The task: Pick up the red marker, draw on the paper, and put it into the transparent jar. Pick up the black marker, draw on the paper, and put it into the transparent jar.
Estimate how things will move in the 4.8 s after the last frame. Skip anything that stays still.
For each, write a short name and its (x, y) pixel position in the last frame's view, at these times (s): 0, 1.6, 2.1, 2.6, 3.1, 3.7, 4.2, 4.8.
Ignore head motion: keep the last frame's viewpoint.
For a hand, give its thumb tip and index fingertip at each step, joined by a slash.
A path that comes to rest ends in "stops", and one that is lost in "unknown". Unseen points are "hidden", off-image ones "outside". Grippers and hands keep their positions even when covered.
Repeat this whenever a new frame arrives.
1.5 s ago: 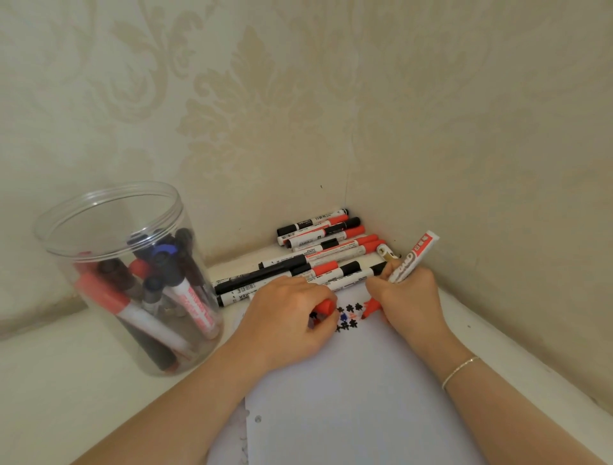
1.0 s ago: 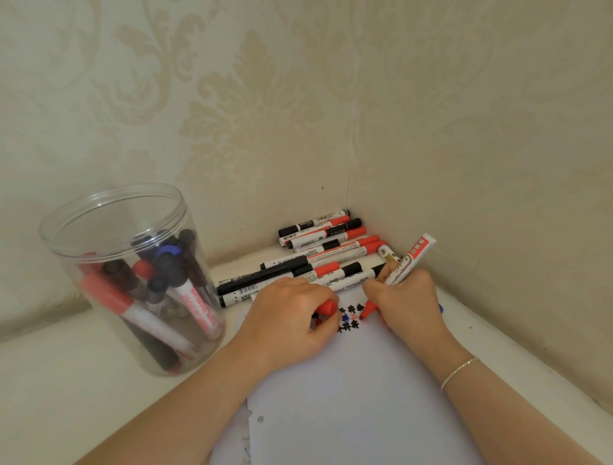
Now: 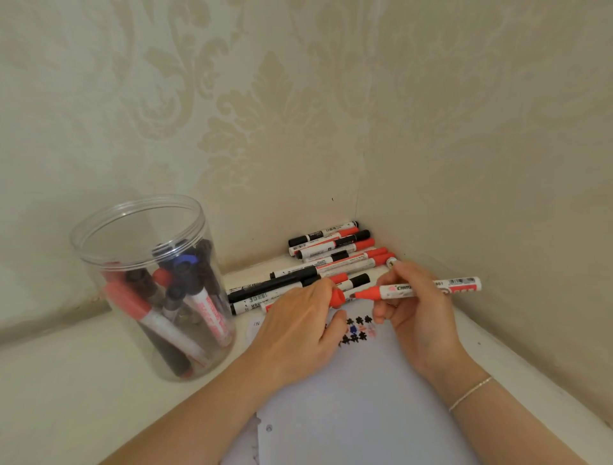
red marker with white barrel: (417, 289) (356, 281) (273, 238) (119, 158) (151, 171) (182, 228) (190, 242) (190, 242)
black marker with white barrel: (361, 294) (361, 294) (361, 294) (337, 301) (328, 298) (326, 299) (353, 249) (395, 273)
left hand: (346, 306)/(337, 309) (359, 253)/(337, 251) unknown
right hand: (391, 262)/(384, 283) (368, 252)/(377, 294) (356, 334)/(337, 301) (343, 343)/(328, 314) (336, 334)/(322, 302) (332, 341)/(319, 306) (348, 270)/(348, 260) (365, 270)/(380, 277)

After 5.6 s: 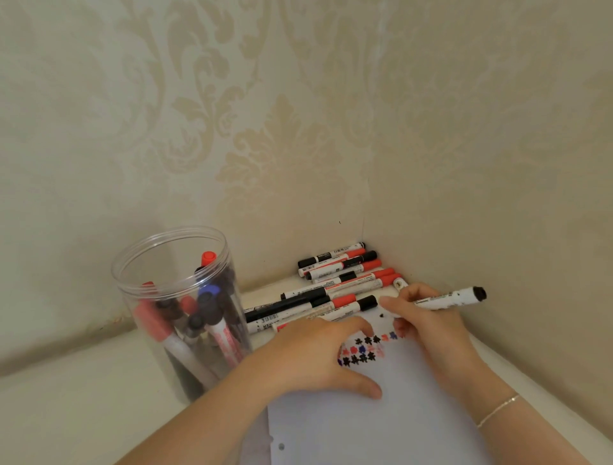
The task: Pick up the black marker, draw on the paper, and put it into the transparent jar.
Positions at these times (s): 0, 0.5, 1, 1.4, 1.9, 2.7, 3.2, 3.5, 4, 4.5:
black marker with white barrel: (436, 303) (417, 304) (416, 302) (417, 303) (437, 303) (396, 321) (370, 309) (346, 305) (370, 276) (191, 128)
left hand: (388, 391)/(378, 331) (387, 396)/(384, 328) (387, 398)/(382, 329) (385, 397)/(381, 330) (373, 376)/(371, 322) (356, 337)/(369, 311) (343, 299)/(345, 307) (324, 271)/(326, 288) (365, 262)/(346, 250) (196, 131)/(185, 67)
right hand: (382, 300)/(397, 309) (390, 317)/(403, 323) (392, 318)/(407, 326) (390, 319)/(405, 324) (384, 297)/(402, 310) (379, 306)/(383, 321) (380, 293)/(378, 301) (369, 285)/(370, 315) (408, 268)/(387, 277) (346, 321)/(334, 288)

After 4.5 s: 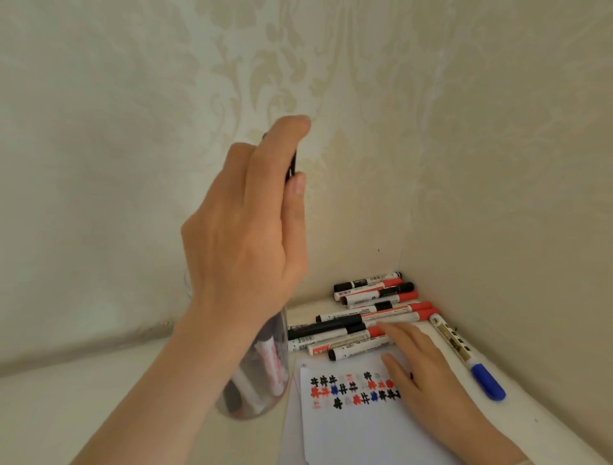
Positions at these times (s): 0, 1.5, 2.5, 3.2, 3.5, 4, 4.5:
black marker with white barrel: (290, 171) hidden (261, 281) stops
black marker with white barrel: (364, 345) (411, 313) (438, 339) (473, 343) (476, 342) (471, 339) (474, 344)
left hand: (289, 171)/(295, 122) (327, 201)/(317, 212) (426, 359)/(405, 380) (389, 363)/(398, 360) (384, 362)/(395, 365) stops
right hand: (383, 352)/(374, 317) (393, 335)/(405, 303) (400, 332)/(391, 342) (437, 346)/(453, 360) (445, 348)/(463, 361) stops

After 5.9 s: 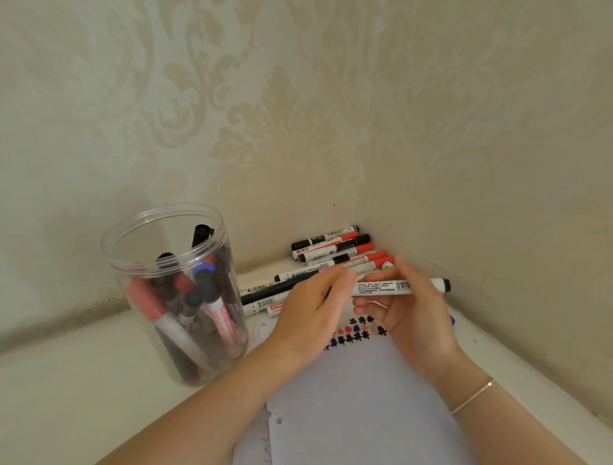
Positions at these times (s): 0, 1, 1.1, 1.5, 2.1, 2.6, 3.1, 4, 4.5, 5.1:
black marker with white barrel: (391, 288) (141, 241) (144, 245) (154, 257) (164, 270) stops
all-black marker: (280, 288) (280, 288) (280, 288) (276, 289) (363, 236) (405, 245) (436, 278) (427, 282) (423, 280) (418, 295)
left hand: (354, 274)/(358, 293) (159, 119)/(151, 133) (191, 160)/(181, 165) (193, 237)/(196, 235) (353, 273)/(345, 252) (388, 300)/(365, 304) (405, 365)/(390, 304) (405, 366)/(390, 306) (401, 363)/(387, 309) (372, 318)/(359, 320)
right hand: (390, 258)/(367, 284) (292, 292)/(273, 275) (289, 288)/(272, 274) (284, 280)/(272, 275) (314, 257)/(327, 251) (360, 246)/(371, 257) (407, 279)/(425, 292) (404, 291)/(416, 298) (402, 291)/(416, 299) (388, 280)/(396, 295)

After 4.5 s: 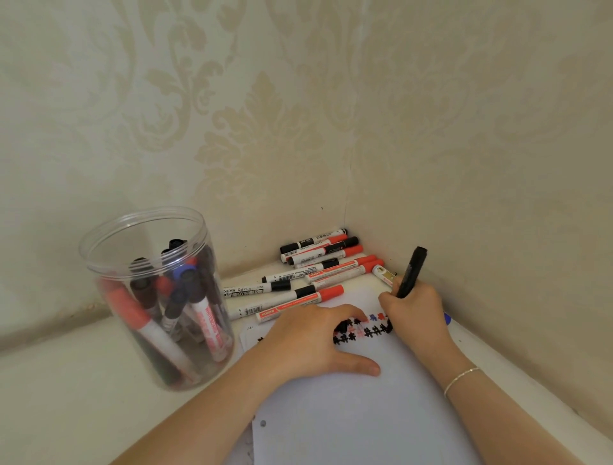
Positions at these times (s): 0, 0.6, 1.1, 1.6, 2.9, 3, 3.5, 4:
all-black marker: (408, 283) (403, 298) (371, 303) (361, 303) (319, 301) (323, 290) (196, 137) (157, 210)
left hand: (382, 366)/(371, 312) (355, 321)/(343, 324) (350, 319)/(347, 317) (350, 315)/(340, 329) (301, 264)/(329, 297) (303, 256)/(325, 286) (158, 54)/(169, 115) (172, 166)/(147, 193)
right hand: (386, 294)/(399, 302) (371, 284)/(378, 298) (363, 287)/(349, 299) (368, 273)/(376, 294) (349, 278)/(353, 298) (350, 265)/(353, 284) (257, 160)/(221, 193) (281, 301)/(256, 281)

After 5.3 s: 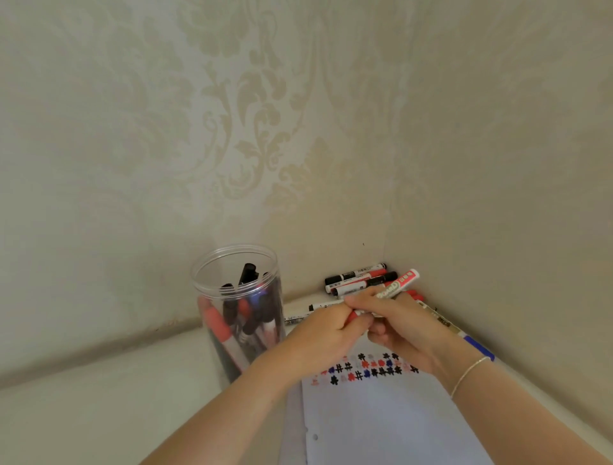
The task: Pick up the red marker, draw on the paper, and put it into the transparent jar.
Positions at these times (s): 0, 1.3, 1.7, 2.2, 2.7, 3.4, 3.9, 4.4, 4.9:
red marker with white barrel: (383, 295) (473, 319) (466, 323) (464, 321) (471, 323) (474, 326) (449, 329) (426, 331) (375, 208)
left hand: (372, 313)/(383, 308) (404, 350)/(428, 353) (405, 350)/(430, 353) (406, 352)/(431, 354) (406, 351)/(431, 353) (406, 341)/(409, 342) (416, 349)/(414, 343) (403, 311)/(392, 353) (370, 173)/(344, 170)
right hand: (344, 304)/(350, 309) (439, 328)/(455, 334) (437, 333)/(454, 340) (439, 332)/(455, 341) (441, 333)/(459, 339) (442, 307)/(452, 323) (415, 317)/(425, 330) (422, 306)/(442, 324) (397, 206)/(402, 213)

